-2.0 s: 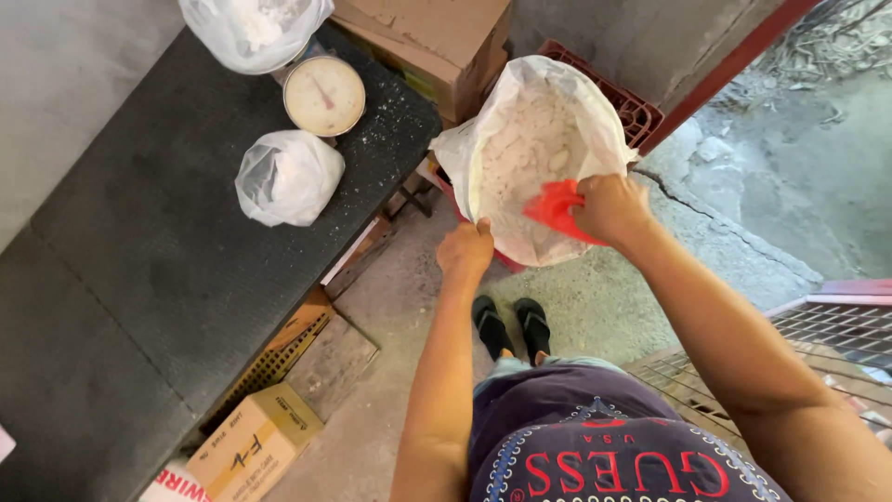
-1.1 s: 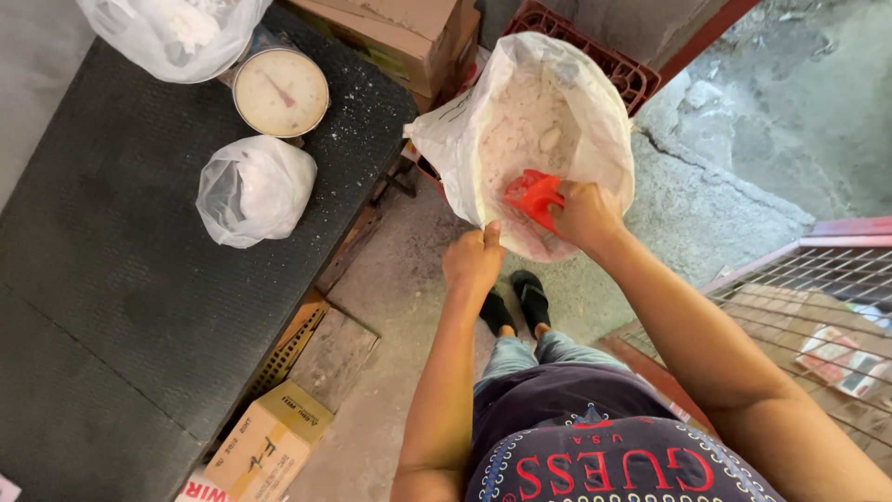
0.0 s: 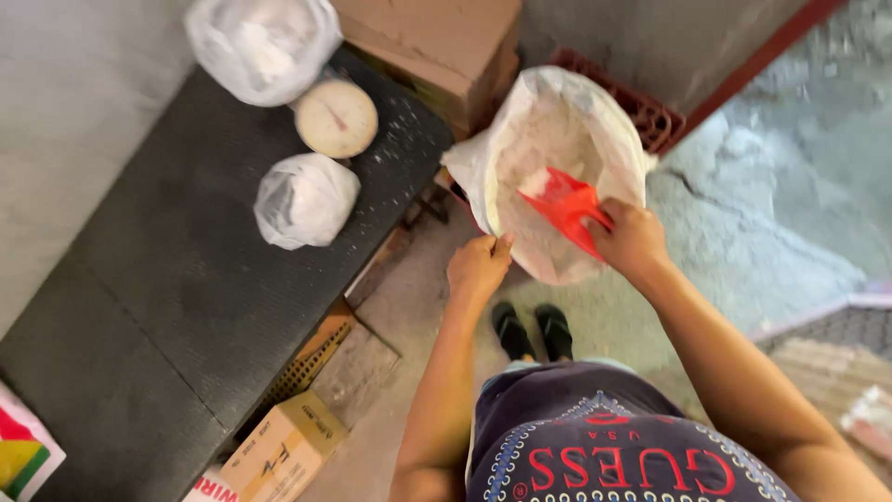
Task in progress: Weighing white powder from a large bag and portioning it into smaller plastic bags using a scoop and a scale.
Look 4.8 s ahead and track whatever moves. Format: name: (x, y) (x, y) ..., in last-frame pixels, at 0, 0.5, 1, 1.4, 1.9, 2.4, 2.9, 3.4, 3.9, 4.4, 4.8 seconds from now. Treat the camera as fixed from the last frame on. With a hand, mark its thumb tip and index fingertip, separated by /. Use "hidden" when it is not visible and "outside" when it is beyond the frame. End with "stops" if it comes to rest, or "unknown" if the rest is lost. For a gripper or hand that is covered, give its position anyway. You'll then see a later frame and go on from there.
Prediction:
red plastic scoop: (569, 206) (539, 195) (313, 92) (243, 62) (238, 56) (463, 99) (569, 221) (535, 198) (539, 190) (562, 202) (556, 194)
left hand: (510, 236)/(503, 261) (454, 226)/(447, 225) (258, 177)/(235, 161) (237, 146)/(211, 121) (242, 156)/(226, 137) (407, 173)/(397, 147) (499, 228)/(482, 202) (494, 231)/(486, 235) (492, 228)/(484, 234) (499, 227)/(490, 234) (500, 225)/(493, 232)
right hand: (588, 221)/(598, 213) (573, 206)/(584, 190) (338, 99)/(355, 82) (263, 59)/(265, 56) (259, 62)/(266, 46) (492, 112)/(508, 99) (589, 235)/(604, 229) (546, 209)/(560, 206) (552, 199)/(561, 196) (575, 218)/(588, 210) (568, 208)/(581, 202)

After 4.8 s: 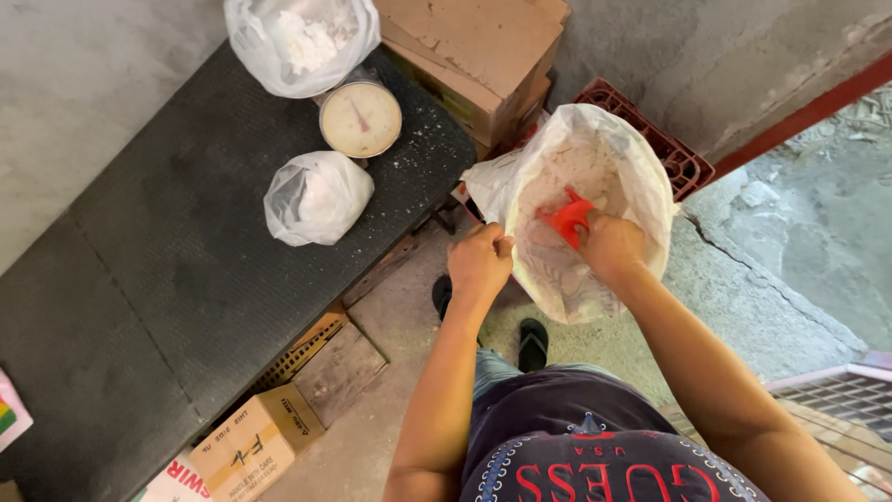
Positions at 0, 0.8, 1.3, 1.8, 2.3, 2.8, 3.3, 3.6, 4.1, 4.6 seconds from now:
red plastic scoop: (570, 216) (603, 234) (417, 104) (267, 44) (251, 29) (272, 9) (529, 109) (621, 233) (578, 295) (548, 248)
left hand: (510, 240)/(502, 246) (492, 228)/(482, 235) (330, 155)/(317, 145) (266, 114)/(241, 85) (265, 104)/(247, 87) (250, 106)/(230, 80) (443, 185)/(433, 162) (518, 247)/(493, 253) (498, 236)/(493, 240) (504, 237)/(493, 250)
right hand: (581, 232)/(594, 228) (633, 244)/(646, 232) (442, 98)/(464, 88) (272, 47)/(283, 27) (261, 27)/(271, 12) (289, 8)/outside (568, 112)/(566, 128) (652, 230)/(654, 245) (596, 291)/(608, 297) (566, 257)/(577, 255)

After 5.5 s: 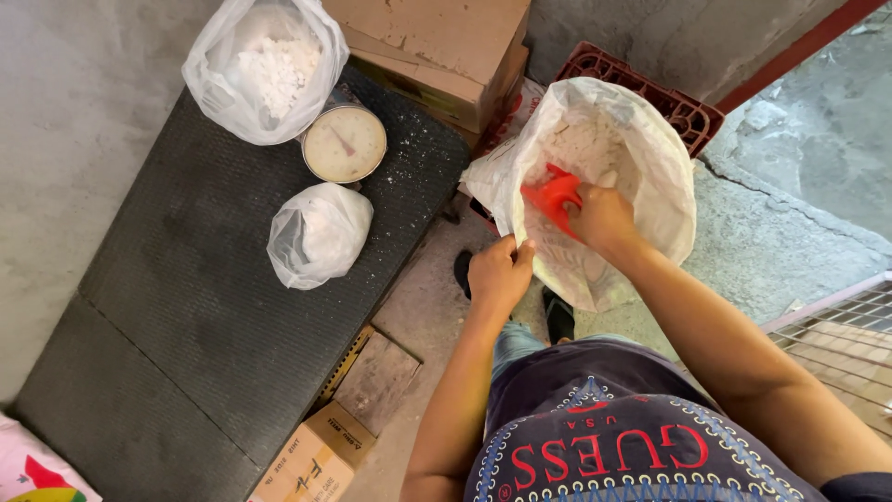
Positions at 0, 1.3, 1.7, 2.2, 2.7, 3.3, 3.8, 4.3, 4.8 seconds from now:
red plastic scoop: (555, 195) (342, 127) (234, 75) (242, 83) (428, 131) (605, 256) (584, 230) (562, 208) (590, 216)
left hand: (533, 243)/(518, 261) (304, 199)/(264, 178) (252, 165)/(210, 144) (239, 177)/(198, 158) (390, 198)/(346, 166) (536, 272)/(512, 231) (540, 278)/(515, 239) (536, 272)/(513, 234) (536, 259)/(509, 221)
right hand: (566, 205)/(580, 202) (371, 129)/(392, 110) (263, 73)/(267, 69) (265, 87)/(274, 65) (460, 142)/(480, 134) (617, 267)/(636, 263) (595, 243)/(610, 240) (573, 220)/(589, 222) (611, 229)/(624, 222)

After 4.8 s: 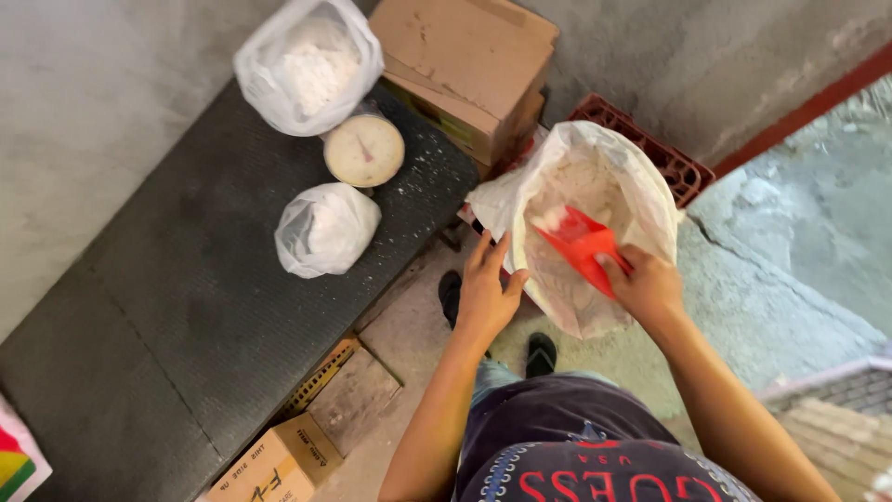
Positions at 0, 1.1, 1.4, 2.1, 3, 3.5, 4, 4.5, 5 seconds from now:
red plastic scoop: (584, 244) (314, 80) (279, 67) (262, 84) (621, 194) (598, 241) (574, 220) (561, 218) (579, 232)
left hand: (527, 273)/(506, 234) (274, 132)/(236, 106) (262, 122)/(239, 106) (254, 139)/(219, 117) (522, 241)/(497, 204) (525, 259)/(503, 222) (522, 257)/(504, 212) (522, 255)/(508, 209) (529, 261)/(511, 220)
right hand: (602, 258)/(615, 255) (329, 78)/(352, 60) (291, 74)/(302, 57) (271, 84)/(281, 64) (652, 191)/(661, 197) (613, 263)/(618, 268) (578, 241)/(588, 243) (568, 229)/(576, 231) (596, 255)/(606, 249)

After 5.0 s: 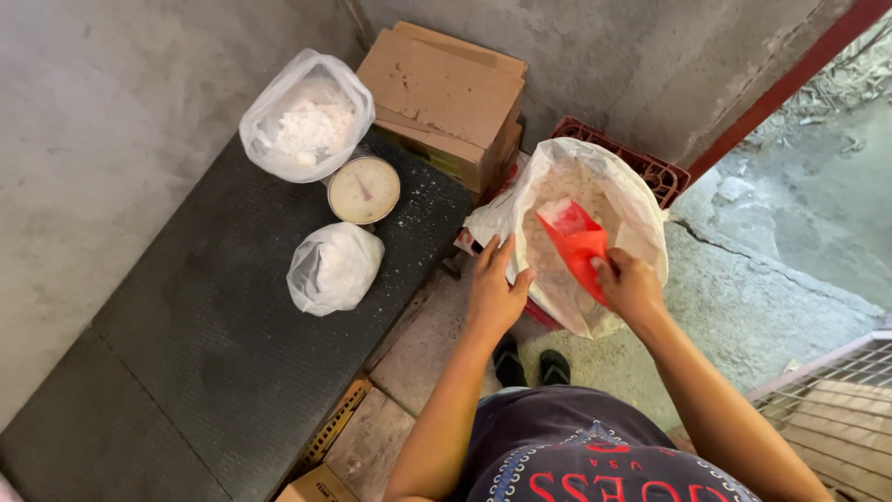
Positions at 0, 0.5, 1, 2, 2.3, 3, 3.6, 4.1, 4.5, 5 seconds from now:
red plastic scoop: (577, 241) (569, 222) (315, 156) (441, 140) (598, 217) (563, 227) (606, 235) (329, 143) (276, 138) (369, 190)
left hand: (532, 272)/(510, 235) (490, 247)/(459, 214) (300, 216)/(264, 191) (430, 209)/(408, 181) (507, 242)/(490, 214) (518, 263)/(501, 231) (492, 235)/(472, 207) (313, 198)/(285, 179) (297, 195)/(271, 178) (375, 228)/(351, 205)
right hand: (596, 260)/(606, 254) (610, 228)/(617, 217) (361, 144)/(375, 130) (483, 133)/(499, 131) (632, 224)/(644, 226) (574, 242)/(586, 241) (640, 242)/(651, 232) (368, 142)/(377, 122) (317, 141)/(331, 127) (406, 189)/(422, 186)

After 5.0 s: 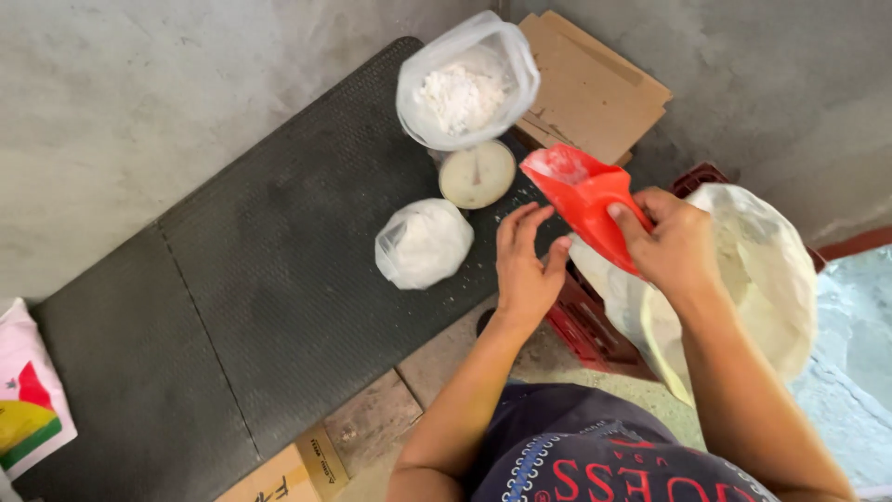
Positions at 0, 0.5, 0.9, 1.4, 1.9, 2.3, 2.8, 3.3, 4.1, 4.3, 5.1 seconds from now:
red plastic scoop: (588, 201) (777, 338) (723, 331) (703, 312) (680, 289) (657, 268) stops
translucent plastic bag of powder: (466, 84) (466, 84) (466, 84) (466, 84) (457, 104) (448, 105) (460, 88) (468, 111) (463, 113) (457, 114) (465, 122)
left hand: (564, 241)/(547, 207) (710, 350)/(688, 308) (714, 360)/(684, 315) (537, 205)/(512, 166) (418, 119)/(406, 103) (405, 115)/(403, 98) (479, 64)/(410, 59) (450, 98)/(450, 85) (477, 98)/(459, 94) (467, 106)/(455, 102) (466, 98)/(463, 102)
right hand: (616, 208)/(630, 209) (805, 344)/(812, 346) (743, 338)/(746, 321) (547, 187)/(545, 168) (503, 86)/(494, 73) (424, 85)/(419, 79) (380, 18)/outside outside (434, 61)/(431, 65) (445, 88)/(429, 73) (469, 106)/(464, 93)

